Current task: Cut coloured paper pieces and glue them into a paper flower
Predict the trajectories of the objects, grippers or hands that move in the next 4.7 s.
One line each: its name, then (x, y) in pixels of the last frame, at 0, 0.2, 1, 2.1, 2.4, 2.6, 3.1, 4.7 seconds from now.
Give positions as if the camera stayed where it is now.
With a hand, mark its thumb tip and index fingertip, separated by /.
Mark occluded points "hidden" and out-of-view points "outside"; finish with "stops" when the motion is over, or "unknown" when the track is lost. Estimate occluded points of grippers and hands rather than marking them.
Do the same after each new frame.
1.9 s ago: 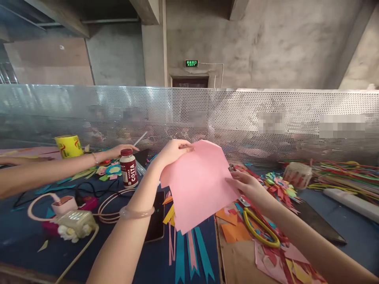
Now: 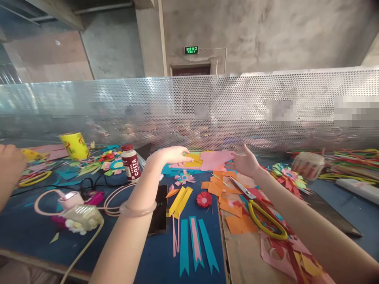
left hand: (196, 161)/(190, 153) (197, 162)/(192, 154) (213, 184)/(209, 186) (205, 184)/(209, 185) (203, 184)/(209, 185) (204, 185)/(209, 186) (203, 182)/(208, 183) (216, 192)/(210, 189)

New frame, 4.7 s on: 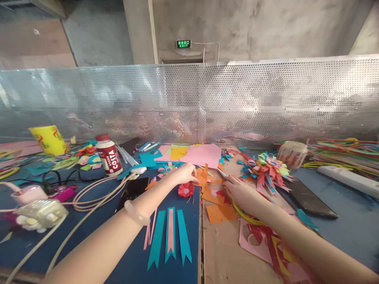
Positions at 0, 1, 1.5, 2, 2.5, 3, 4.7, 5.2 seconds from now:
yellow and red handled scissors: (236, 196) (238, 192) (247, 194) (246, 187) (237, 177) (218, 162) (264, 145) (237, 170)
orange paper piece: (203, 175) (198, 160) (246, 178) (244, 162) (242, 144) (229, 136) (243, 136) (194, 119)
left hand: (200, 184)/(194, 180) (198, 164)/(196, 164) (250, 184)/(248, 184) unknown
right hand: (227, 190)/(226, 193) (240, 195)/(250, 199) (247, 188)/(253, 193) (247, 169)/(250, 188) (242, 169)/(245, 182) (244, 176)/(244, 184) (250, 158)/(253, 147) (227, 179)/(225, 178)

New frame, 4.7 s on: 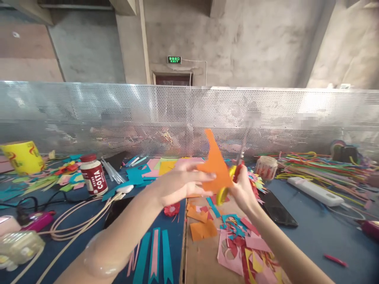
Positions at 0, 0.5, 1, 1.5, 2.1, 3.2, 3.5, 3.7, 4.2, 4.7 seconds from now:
yellow and red handled scissors: (237, 168) (216, 190) (205, 205) (207, 206) stops
orange paper piece: (216, 168) (179, 148) (186, 157) (191, 163) (192, 165) (192, 166) (192, 166) stops
left hand: (213, 175)/(216, 168) (181, 151)/(182, 152) (187, 154)/(184, 162) (193, 160)/(185, 169) (195, 162)/(186, 170) stops
right hand: (226, 180)/(230, 169) (207, 200)/(207, 198) (197, 217)/(196, 211) (199, 215)/(199, 211) (200, 216)/(200, 212) (200, 218)/(198, 214) (200, 217)/(198, 214) (200, 217)/(198, 215) (201, 218)/(201, 221) (200, 216)/(203, 221)

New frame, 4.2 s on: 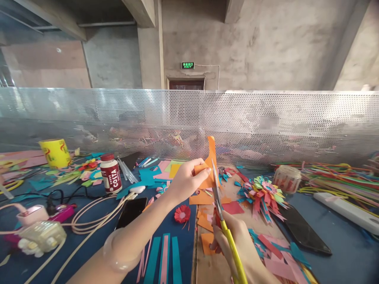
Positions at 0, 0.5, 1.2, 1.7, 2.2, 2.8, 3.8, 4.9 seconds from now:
orange paper piece: (208, 174) (208, 175) (208, 178) (208, 179) (209, 179) (209, 180) (211, 185) (210, 185)
right hand: (215, 229)/(215, 232) (213, 226)/(217, 233) (212, 223)/(214, 235) (212, 225)/(217, 238) (210, 220)/(217, 238) (209, 220)/(220, 236) (212, 218)/(212, 230) (206, 226)/(206, 231)

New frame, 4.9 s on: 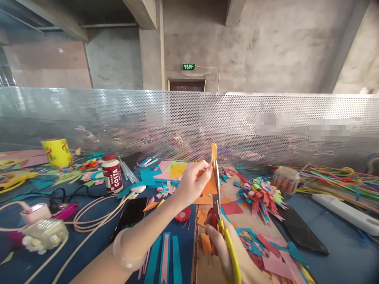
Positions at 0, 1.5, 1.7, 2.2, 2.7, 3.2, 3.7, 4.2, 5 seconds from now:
yellow and red handled scissors: (219, 218) (224, 215) (224, 215) (222, 214) (240, 192) (239, 192) (239, 193) (229, 205) (222, 214)
orange paper piece: (210, 184) (215, 193) (215, 193) (210, 193) (202, 197) (199, 200) (197, 204) stops
narrow orange paper strip: hidden (225, 174) (224, 174) (218, 211) (214, 237) (214, 237) (204, 201) (189, 188) (158, 223)
left hand: (212, 168)/(206, 178) (219, 176)/(212, 187) (219, 177)/(212, 187) (215, 172)/(207, 182) (202, 188)/(198, 190) (221, 222)/(218, 219) (197, 182)/(194, 182) (180, 182)/(177, 181) (158, 208)/(160, 209)
right hand: (206, 224)/(206, 230) (212, 212)/(212, 205) (210, 211)/(209, 206) (211, 212)/(210, 222) (228, 197)/(232, 202) (237, 197)/(241, 198) (233, 200)/(240, 201) (221, 207)/(227, 207) (215, 218)/(222, 218)

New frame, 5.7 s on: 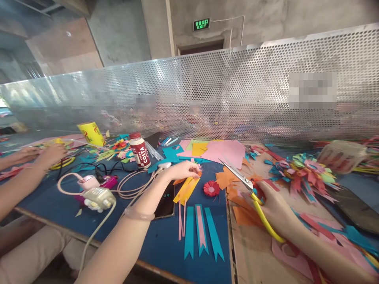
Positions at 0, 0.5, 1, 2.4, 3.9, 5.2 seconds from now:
yellow and red handled scissors: (253, 192) (252, 192) (252, 193) (254, 191) (257, 193) (260, 196)
narrow orange paper strip: (186, 186) (183, 190) (183, 189) hidden (211, 173) (225, 186)
left hand: (199, 177)/(199, 177) (198, 179)/(196, 179) (197, 178)/(195, 178) (183, 152)/(182, 153) (210, 177)/(214, 159) (226, 195)/(230, 173)
right hand: (245, 194)/(253, 195) (245, 195)/(250, 194) (246, 196)/(250, 194) (245, 193)/(251, 189) (257, 201)/(267, 207) (265, 206)/(274, 209)

